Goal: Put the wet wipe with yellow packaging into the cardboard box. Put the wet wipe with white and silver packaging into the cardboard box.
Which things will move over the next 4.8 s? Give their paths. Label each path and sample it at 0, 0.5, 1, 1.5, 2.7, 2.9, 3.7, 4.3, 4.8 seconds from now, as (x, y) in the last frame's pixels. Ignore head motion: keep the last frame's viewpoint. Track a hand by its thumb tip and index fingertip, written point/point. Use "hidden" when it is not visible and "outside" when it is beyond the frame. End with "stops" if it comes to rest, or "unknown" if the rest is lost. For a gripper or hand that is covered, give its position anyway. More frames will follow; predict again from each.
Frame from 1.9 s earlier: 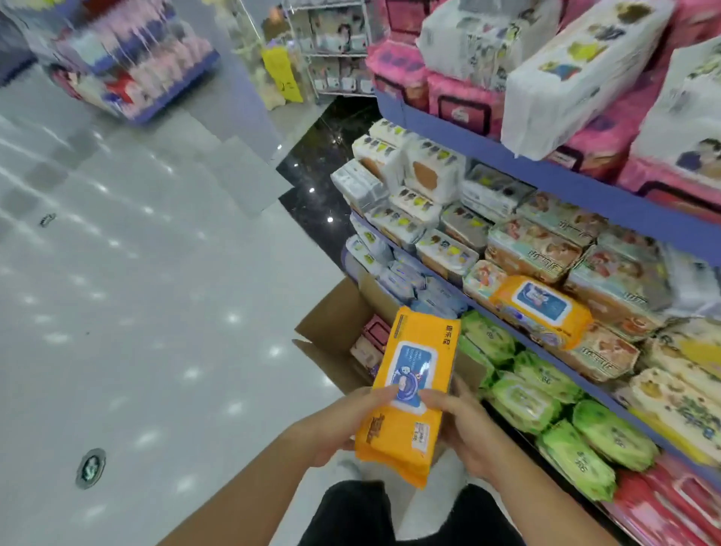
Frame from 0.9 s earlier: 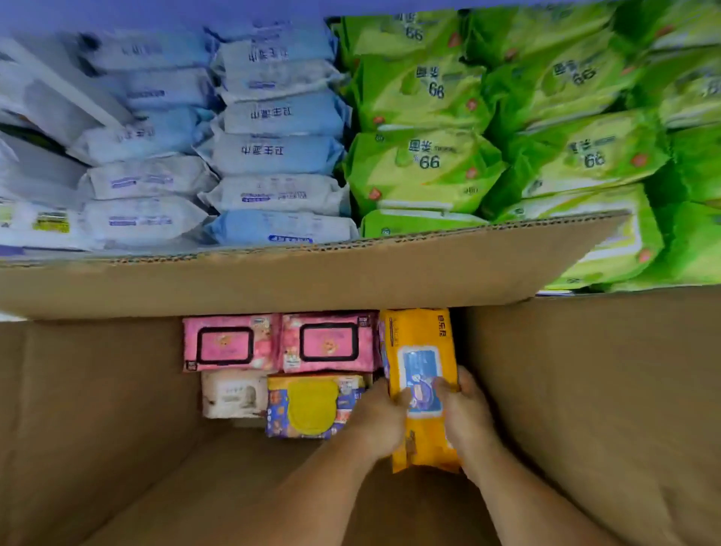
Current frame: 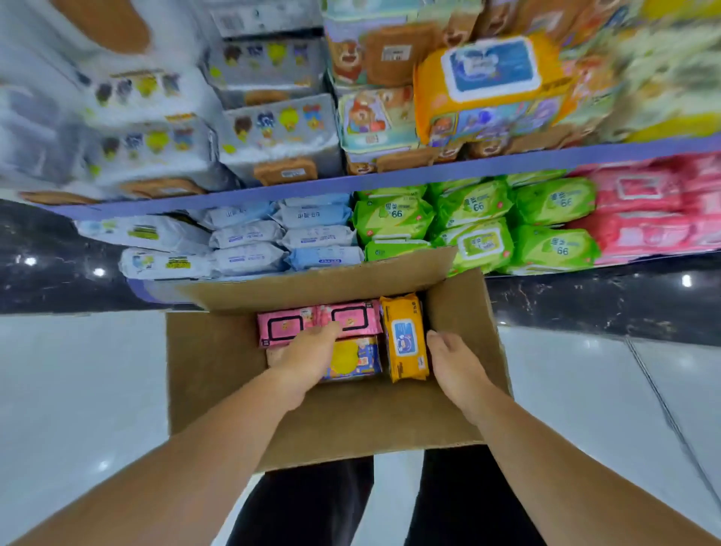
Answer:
small white family-print wipe pack: hidden hidden hidden hidden hidden hidden (242, 364) (283, 354) (287, 359)
left hand: (341, 320)/(342, 338) (151, 286)/(209, 295) unknown
right hand: (433, 330)/(433, 333) (393, 289)/(395, 262) unknown

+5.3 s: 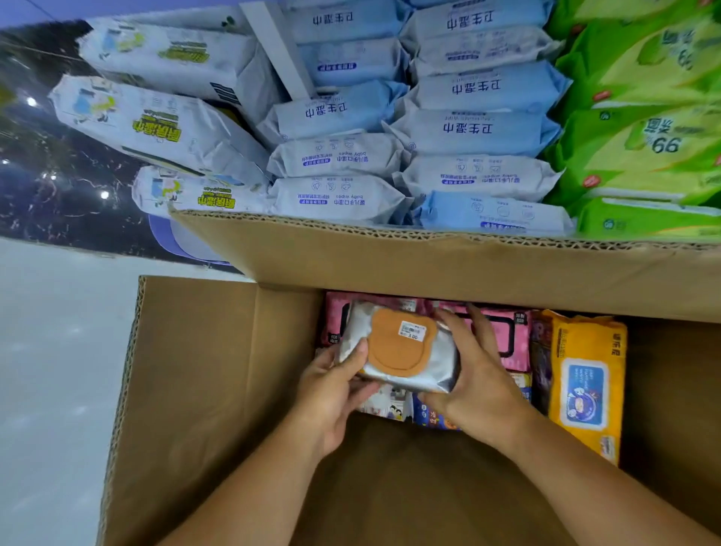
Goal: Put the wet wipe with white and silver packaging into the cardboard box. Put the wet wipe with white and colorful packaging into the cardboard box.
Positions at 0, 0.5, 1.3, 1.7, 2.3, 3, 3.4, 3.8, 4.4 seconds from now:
silver wipe pack with brown lid: (398, 347) (359, 327) (363, 341) stops
left hand: (369, 345)/(367, 341) (333, 328)/(341, 336) (381, 337)/(412, 369) unknown
right hand: (419, 396)/(437, 310) (386, 331)/(401, 302) outside/(634, 381) unknown

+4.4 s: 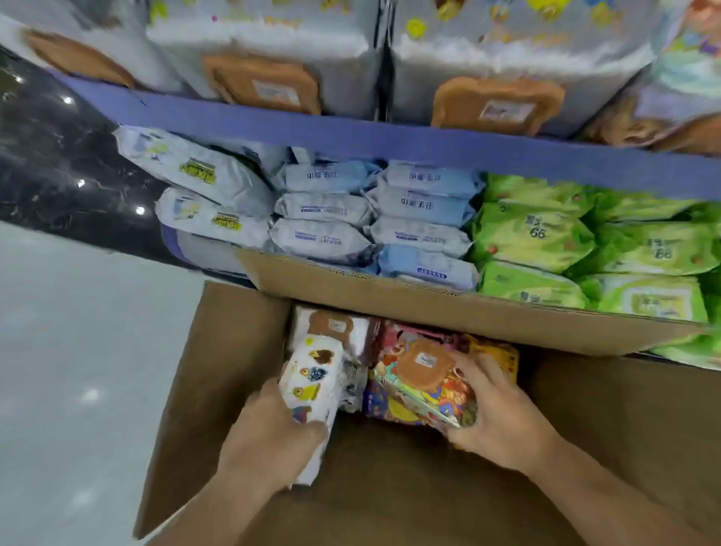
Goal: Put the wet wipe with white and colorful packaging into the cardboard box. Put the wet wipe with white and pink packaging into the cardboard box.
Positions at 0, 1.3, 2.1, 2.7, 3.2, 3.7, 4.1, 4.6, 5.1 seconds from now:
white cartoon wipe pack with brown lid: (310, 400) (431, 435) (328, 384) (319, 384) (313, 395) stops
colorful bear-print wipe pack: (425, 381) (418, 355) stops
left hand: (328, 425)/(300, 390) (386, 395)/(364, 338) (317, 362)/(306, 369) (319, 373)/(310, 392) (500, 363)/(466, 344) unknown
right hand: (437, 421)/(447, 339) (411, 399)/(396, 366) (342, 400)/(342, 394) (359, 382)/(355, 383) (616, 404)/(565, 364) unknown

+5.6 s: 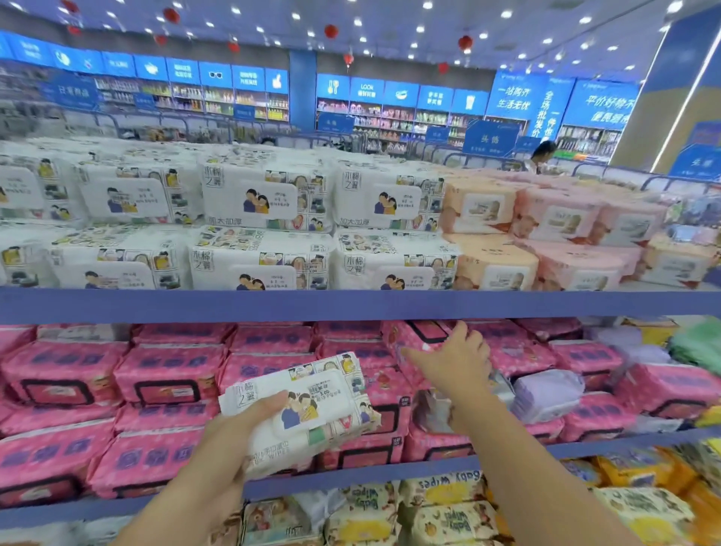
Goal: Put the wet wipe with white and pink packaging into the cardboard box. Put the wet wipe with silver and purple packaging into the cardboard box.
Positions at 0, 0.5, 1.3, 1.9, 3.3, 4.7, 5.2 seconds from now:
large white family-print wipe pack: (301, 413) (260, 428) outside outside outside stops
pink wipe pack with black-rimmed lid: (419, 347) (393, 394) outside outside outside outside outside
left hand: (298, 404)/(303, 402) (251, 420)/(260, 411) outside outside outside outside (167, 525)/(194, 480)
right hand: (400, 346)/(459, 327) (383, 423)/(416, 401) outside outside outside outside (273, 517)/(289, 488)

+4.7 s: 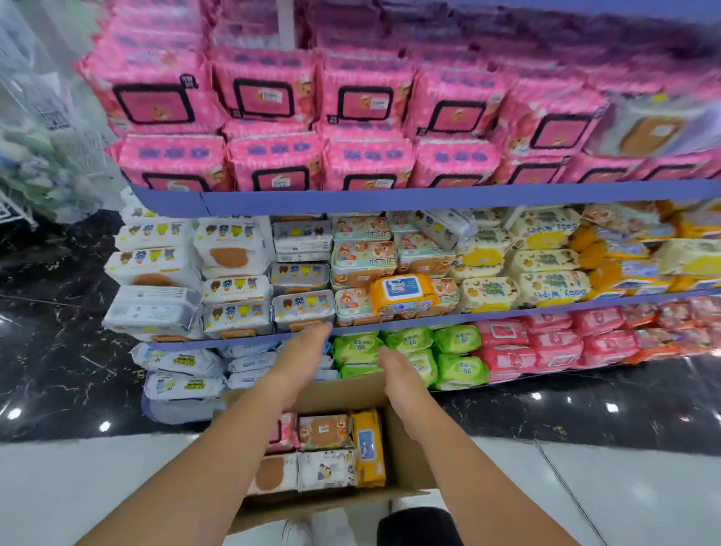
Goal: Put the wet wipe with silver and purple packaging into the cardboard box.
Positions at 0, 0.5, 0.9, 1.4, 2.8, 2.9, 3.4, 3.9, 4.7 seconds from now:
silver wipe pack with brown lid: (644, 126) (644, 126) (644, 126) (670, 112) (574, 267) (536, 318) (341, 442) (293, 464) (336, 443)
purple wet wipe pack: (701, 129) (701, 129) (701, 129) (701, 129) (635, 209) (600, 244) (429, 406) (376, 441) (374, 427)
left hand: (330, 317)/(325, 323) (559, 90)/(520, 96) outside/(699, 50) (682, 125)/(647, 101) (640, 255)/(552, 266) (584, 324)/(523, 332) (364, 442)/(343, 461) (301, 447)/(298, 473) (352, 439)/(355, 445)
right hand: (383, 343)/(382, 344) (602, 119)/(564, 131) outside outside (677, 203)/(667, 188) (629, 248)/(622, 232) (432, 403)/(438, 386) (372, 431)/(386, 433) (375, 447)/(370, 450)

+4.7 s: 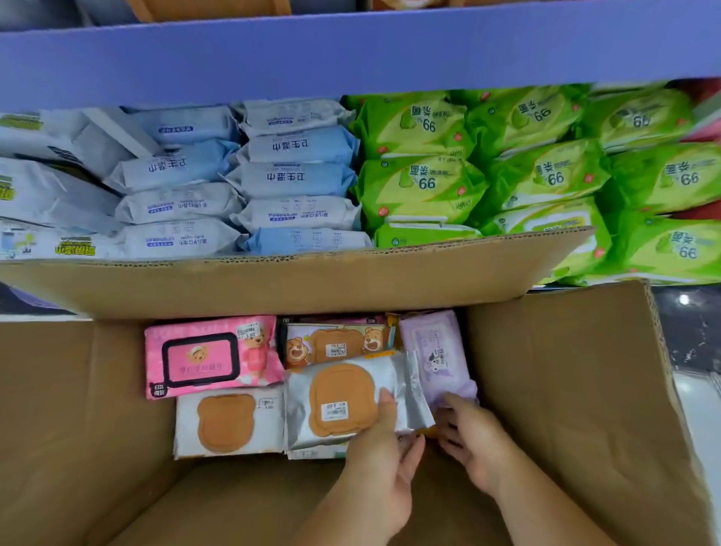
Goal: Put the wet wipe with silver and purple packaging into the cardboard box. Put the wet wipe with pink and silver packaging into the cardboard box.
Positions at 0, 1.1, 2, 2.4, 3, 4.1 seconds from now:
silver wipe pack with brown lid: (355, 397) (331, 361) (331, 361) (331, 361) (331, 361) hidden
purple wet wipe pack: (437, 357) (430, 350) (181, 449) (197, 450) (193, 438) hidden
left hand: (391, 393)/(398, 401) (294, 445)/(291, 426) (177, 421)/(196, 418) (190, 421)/(192, 411) (169, 414)/(178, 428) unknown
right hand: (440, 401)/(428, 404) (403, 391)/(459, 351) (220, 484)/(231, 397) (209, 485)/(214, 474) (220, 478)/(246, 437) unknown

